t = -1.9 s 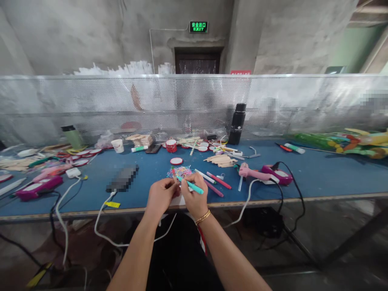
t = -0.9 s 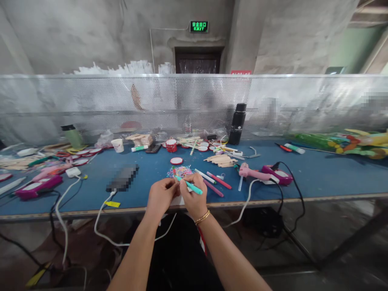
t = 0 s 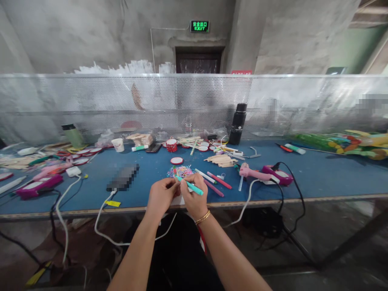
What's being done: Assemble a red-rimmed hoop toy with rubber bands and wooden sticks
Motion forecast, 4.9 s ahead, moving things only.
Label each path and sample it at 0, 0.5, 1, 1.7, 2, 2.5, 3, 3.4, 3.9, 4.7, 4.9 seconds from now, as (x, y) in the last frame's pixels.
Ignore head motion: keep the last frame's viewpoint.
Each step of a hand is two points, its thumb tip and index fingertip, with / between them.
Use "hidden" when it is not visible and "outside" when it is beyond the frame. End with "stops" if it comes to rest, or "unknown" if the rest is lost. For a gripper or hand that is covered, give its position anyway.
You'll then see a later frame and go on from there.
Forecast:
teal marker: (191, 186) (191, 187) (191, 186) (196, 185) (194, 181) (199, 174) (204, 164) (190, 180) (185, 183) (189, 182) (189, 181)
wooden stick with red and green tip: (176, 177) (176, 177) (176, 177) (176, 177) (177, 176) (173, 165) (177, 153) (173, 167) (175, 170) stops
left hand: (180, 181)/(178, 192) (180, 181)/(177, 193) (180, 181)/(177, 193) (181, 181)/(178, 192) (182, 178)/(180, 185) (179, 170)/(179, 178) (178, 156)/(183, 163) (178, 173)/(181, 178) (180, 178)/(180, 183) stops
right hand: (184, 180)/(185, 185) (184, 180)/(185, 185) (185, 180)/(185, 185) (189, 177)/(188, 179) (189, 174)/(185, 171) (193, 168)/(187, 162) (199, 155)/(198, 159) (186, 173)/(186, 172) (181, 177)/(182, 177) (185, 175)/(184, 178) (185, 175)/(184, 178)

